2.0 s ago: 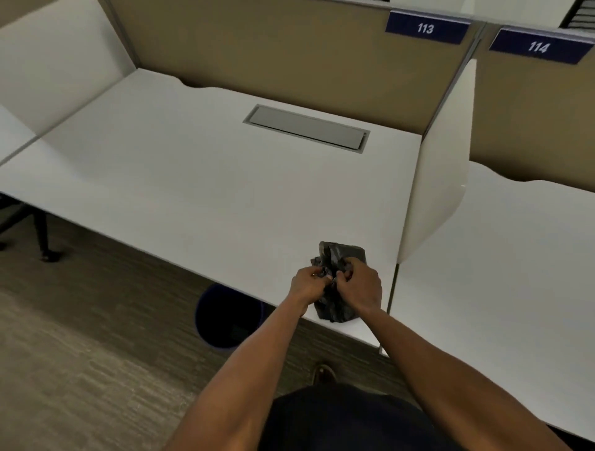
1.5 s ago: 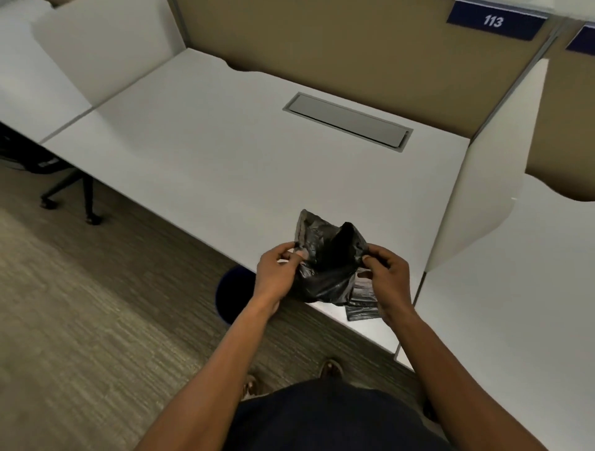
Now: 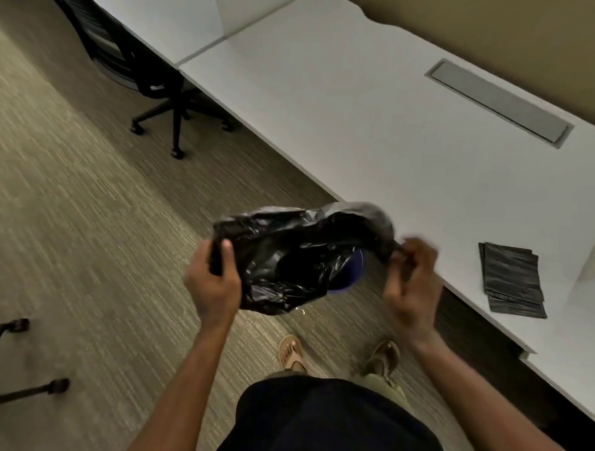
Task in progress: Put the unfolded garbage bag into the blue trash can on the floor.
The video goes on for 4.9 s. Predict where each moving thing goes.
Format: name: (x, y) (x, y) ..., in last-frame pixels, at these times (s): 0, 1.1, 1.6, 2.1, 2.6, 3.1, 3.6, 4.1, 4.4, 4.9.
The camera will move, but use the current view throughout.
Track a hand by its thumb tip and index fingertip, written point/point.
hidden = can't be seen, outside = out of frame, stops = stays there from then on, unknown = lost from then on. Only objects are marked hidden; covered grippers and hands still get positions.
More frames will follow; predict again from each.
black garbage bag: (296, 255) (335, 276) (323, 257) (321, 279) (326, 259) (326, 255) (326, 246) stops
left hand: (222, 244)/(227, 247) (277, 228)/(301, 234) (280, 246)/(288, 249) (273, 262)/(276, 266) (294, 255)/(296, 247) (298, 254)/(302, 244) (295, 243)/(293, 233) (300, 244)/(296, 241) (295, 250)/(295, 250) (295, 255)/(300, 251)
right hand: (402, 258)/(400, 244) (390, 267)/(383, 252) (356, 278)/(355, 264) (364, 271)/(362, 263) (362, 254)/(361, 242) (358, 255)/(360, 236) (358, 254)/(363, 228) (362, 254)/(360, 237) (364, 256)/(362, 250) (368, 254)/(367, 251)

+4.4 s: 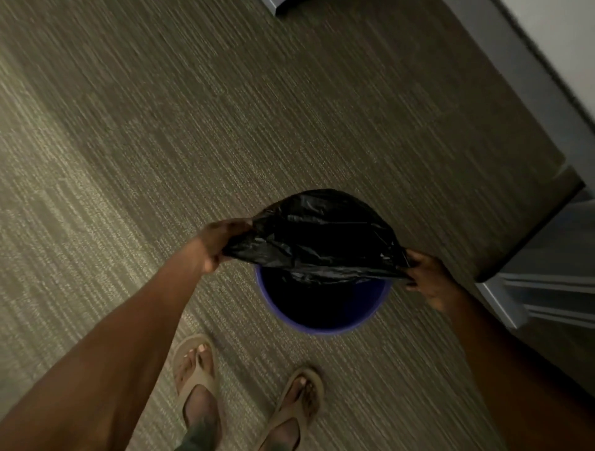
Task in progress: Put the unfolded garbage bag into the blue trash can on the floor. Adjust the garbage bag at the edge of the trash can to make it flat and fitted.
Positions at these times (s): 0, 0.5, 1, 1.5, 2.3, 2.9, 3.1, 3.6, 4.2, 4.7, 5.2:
black garbage bag: (321, 237) (327, 239) (326, 239) (325, 235) (324, 237) (327, 234) (328, 243) (325, 258) stops
left hand: (253, 228)/(253, 225) (251, 236)/(263, 231) (237, 246)/(256, 232) (239, 233)/(253, 226) (299, 219)/(290, 189) (305, 242)/(302, 219) (314, 298)/(307, 258) (268, 316)/(285, 305) (256, 316)/(270, 304) (258, 288)/(253, 284) (252, 287)/(256, 283)
right hand: (393, 266)/(391, 251) (403, 263)/(405, 260) (395, 257)/(383, 247) (404, 247)/(395, 237) (349, 207)/(357, 196) (368, 274)/(362, 251) (381, 287)/(373, 276) (373, 336)/(368, 329) (363, 352)/(352, 322) (349, 362)/(350, 340) (348, 338)/(341, 334)

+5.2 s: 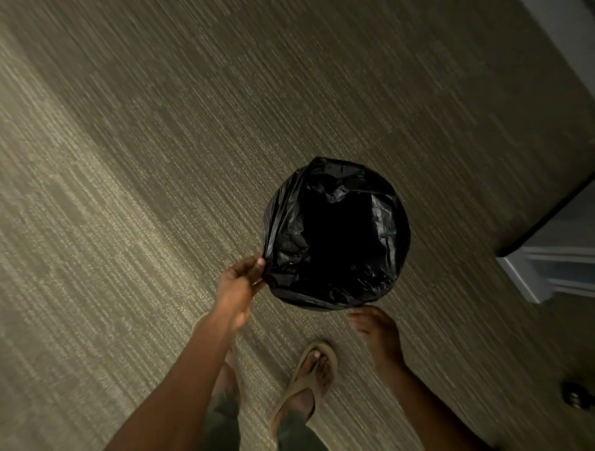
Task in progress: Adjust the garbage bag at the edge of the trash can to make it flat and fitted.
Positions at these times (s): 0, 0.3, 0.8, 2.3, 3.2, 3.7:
black garbage bag: (336, 233) (336, 235) (335, 233) (335, 233) (293, 143) (284, 125)
blue trash can: (336, 235) (336, 235) (336, 235) (336, 235) (288, 138) (277, 121)
left hand: (261, 264)/(265, 261) (265, 270)/(265, 268) (236, 245)/(238, 236) (263, 197)/(242, 195) (263, 185)/(251, 183) (246, 173)/(244, 164)
right hand: (360, 314)/(353, 310) (370, 300)/(367, 291) (412, 279)/(406, 271) (417, 230)/(432, 239) (325, 194)/(339, 183) (316, 172)/(326, 162)

